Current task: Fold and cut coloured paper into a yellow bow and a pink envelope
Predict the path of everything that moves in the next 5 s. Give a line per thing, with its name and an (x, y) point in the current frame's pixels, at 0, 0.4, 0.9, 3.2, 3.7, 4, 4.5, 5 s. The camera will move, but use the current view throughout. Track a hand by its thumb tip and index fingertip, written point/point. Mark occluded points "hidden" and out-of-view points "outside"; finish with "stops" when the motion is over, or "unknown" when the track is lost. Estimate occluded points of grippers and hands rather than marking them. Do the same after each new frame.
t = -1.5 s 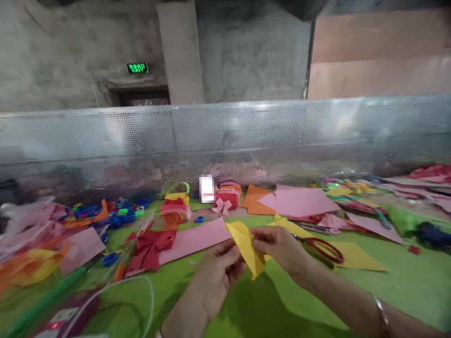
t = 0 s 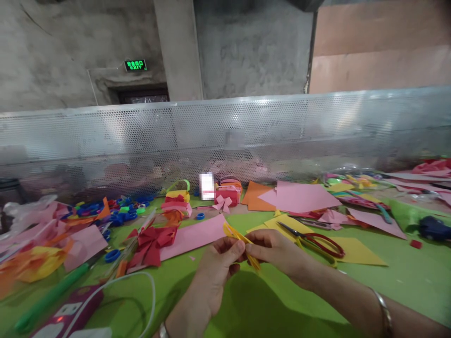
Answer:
yellow folded paper bow: (242, 240) (244, 240) (244, 245) (234, 244) (234, 243) (232, 244) (237, 247) (238, 245)
left hand: (248, 241)/(240, 247) (245, 238)/(235, 249) (244, 243)/(236, 238) (226, 233)/(224, 233) (231, 241)/(226, 235) (231, 241)/(227, 234) (238, 246)/(229, 236) (232, 245)/(229, 234)
right hand: (240, 251)/(244, 256) (242, 244)/(243, 256) (247, 238)/(248, 246) (252, 235)/(255, 242) (252, 234)/(256, 243) (246, 244)/(254, 249) (246, 245)/(251, 251) (247, 240)/(252, 246)

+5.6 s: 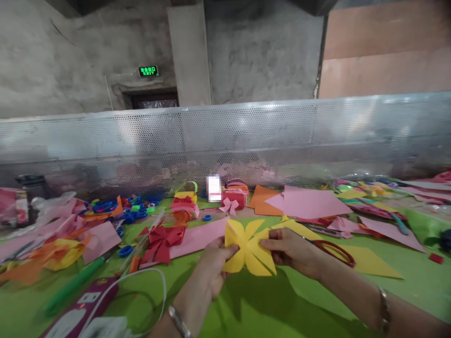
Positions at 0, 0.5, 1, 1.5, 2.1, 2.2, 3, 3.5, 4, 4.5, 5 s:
yellow folded paper bow: (247, 247) (246, 251) (249, 225) (242, 237) (230, 227) (227, 223) (221, 220) (204, 213) (223, 222) (225, 223) (226, 224)
scissors with red and yellow handles: (326, 249) (326, 249) (326, 249) (326, 249) (317, 254) (314, 256) (323, 208) (258, 266) (263, 269) stops
left hand: (241, 246)/(238, 236) (241, 246)/(235, 234) (244, 236)/(249, 225) (244, 242)/(241, 235) (234, 239)/(233, 229) (231, 236)/(229, 227) (227, 230)/(221, 220) (213, 224)/(204, 213) (227, 235)/(223, 221) stops
right hand: (256, 243)/(265, 250) (257, 246)/(266, 250) (262, 227)/(272, 237) (256, 238)/(265, 247) (263, 226)/(260, 229) (297, 240)/(293, 238) (300, 216)/(302, 206) (242, 265)/(244, 269) (245, 260)/(250, 278) (245, 262)/(253, 278) (244, 261)/(255, 279)

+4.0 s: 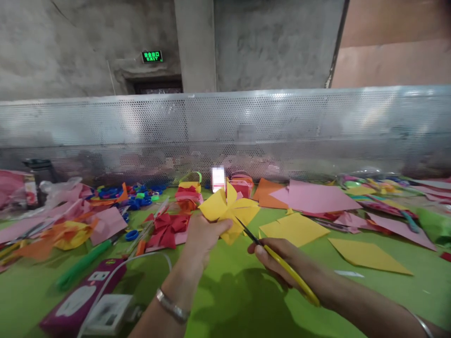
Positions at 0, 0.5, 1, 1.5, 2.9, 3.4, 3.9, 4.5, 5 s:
yellow folded paper bow: (228, 210) (231, 211) (232, 213) (231, 212) (232, 214) (235, 215) (236, 216) (241, 219) (242, 220)
left hand: (233, 223)/(229, 210) (235, 225)/(230, 212) (235, 225)/(230, 213) (236, 225)/(231, 213) (238, 226)/(232, 214) (243, 229)/(236, 217) (246, 231)/(238, 218) (252, 236)/(244, 220) (257, 240)/(247, 223)
right hand: (252, 247)/(256, 265) (252, 250)/(258, 266) (251, 249)/(260, 266) (252, 247)/(255, 263) (250, 255)/(265, 267) (250, 254)/(268, 268) (251, 256)/(265, 269) (258, 259)/(259, 265) (261, 260)/(259, 260)

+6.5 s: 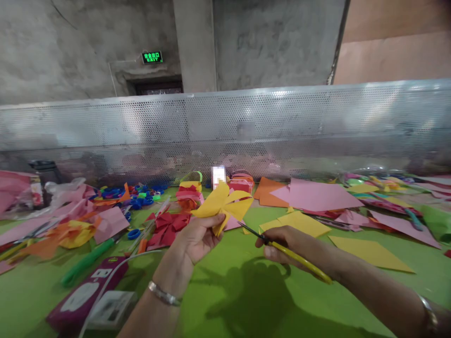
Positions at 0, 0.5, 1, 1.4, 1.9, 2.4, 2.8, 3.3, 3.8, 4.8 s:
yellow folded paper bow: (223, 206) (231, 212) (232, 212) (229, 211) (230, 212) (231, 212) (230, 211) (230, 212) (234, 214) (236, 215)
left hand: (223, 217)/(222, 212) (238, 226)/(234, 214) (241, 225)/(233, 212) (239, 224)/(230, 210) (237, 224)/(231, 209) (239, 225)/(231, 210) (241, 225)/(231, 210) (241, 225)/(232, 212) (245, 228)/(236, 213) (247, 229)/(239, 215)
right hand: (259, 255)/(259, 254) (257, 252)/(260, 256) (255, 252)/(258, 258) (254, 252)/(258, 258) (253, 251)/(259, 257) (251, 252)/(259, 258) (250, 255)/(265, 260) (250, 252)/(266, 262) (253, 252)/(263, 261) (250, 254)/(265, 265)

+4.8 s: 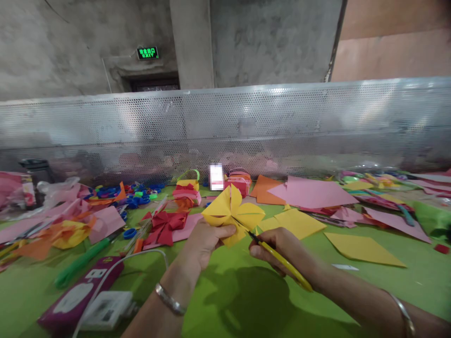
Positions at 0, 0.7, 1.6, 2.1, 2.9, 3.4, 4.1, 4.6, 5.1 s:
yellow folded paper bow: (232, 214) (237, 221) (256, 203) (244, 217) (221, 209) (228, 210) (228, 211) (230, 213) (235, 214)
scissors with red and yellow handles: (271, 251) (298, 215) (300, 204) (282, 226) (275, 242) (272, 245) (272, 248) (270, 249) (269, 251)
left hand: (243, 228)/(235, 213) (241, 241)/(236, 223) (225, 220)/(224, 218) (259, 225)/(251, 212) (235, 218)/(228, 210) (241, 222)/(236, 215) (241, 223)/(236, 215) (243, 228)/(238, 216) (247, 231)/(243, 217)
right hand: (246, 252)/(261, 263) (273, 220)/(269, 216) (280, 203)/(279, 199) (263, 217)/(269, 216) (250, 246)/(254, 253) (248, 244)/(269, 260) (248, 249)/(269, 260) (247, 250)/(269, 261) (246, 247)/(267, 265)

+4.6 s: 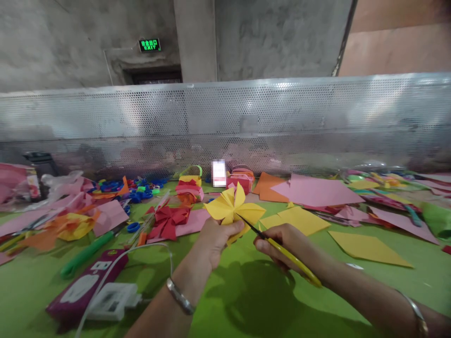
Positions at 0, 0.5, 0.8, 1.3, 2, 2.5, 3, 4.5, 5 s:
yellow folded paper bow: (234, 209) (239, 210) (238, 210) (239, 210) (218, 199) (233, 206) stops
scissors with red and yellow handles: (275, 245) (274, 248) (273, 247) (274, 248) (291, 237) (290, 239) (289, 239) (283, 237) (283, 238)
left hand: (247, 224)/(242, 212) (251, 227)/(247, 213) (250, 226)/(246, 211) (250, 228)/(246, 213) (226, 211)/(225, 207) (245, 223)/(240, 211) stops
right hand: (251, 246)/(273, 258) (250, 243)/(271, 261) (248, 247)/(269, 259) (250, 247)/(267, 259) (278, 244)/(269, 246) (273, 243)/(266, 248) (272, 244)/(269, 251) (260, 243)/(261, 246) (260, 243)/(263, 248)

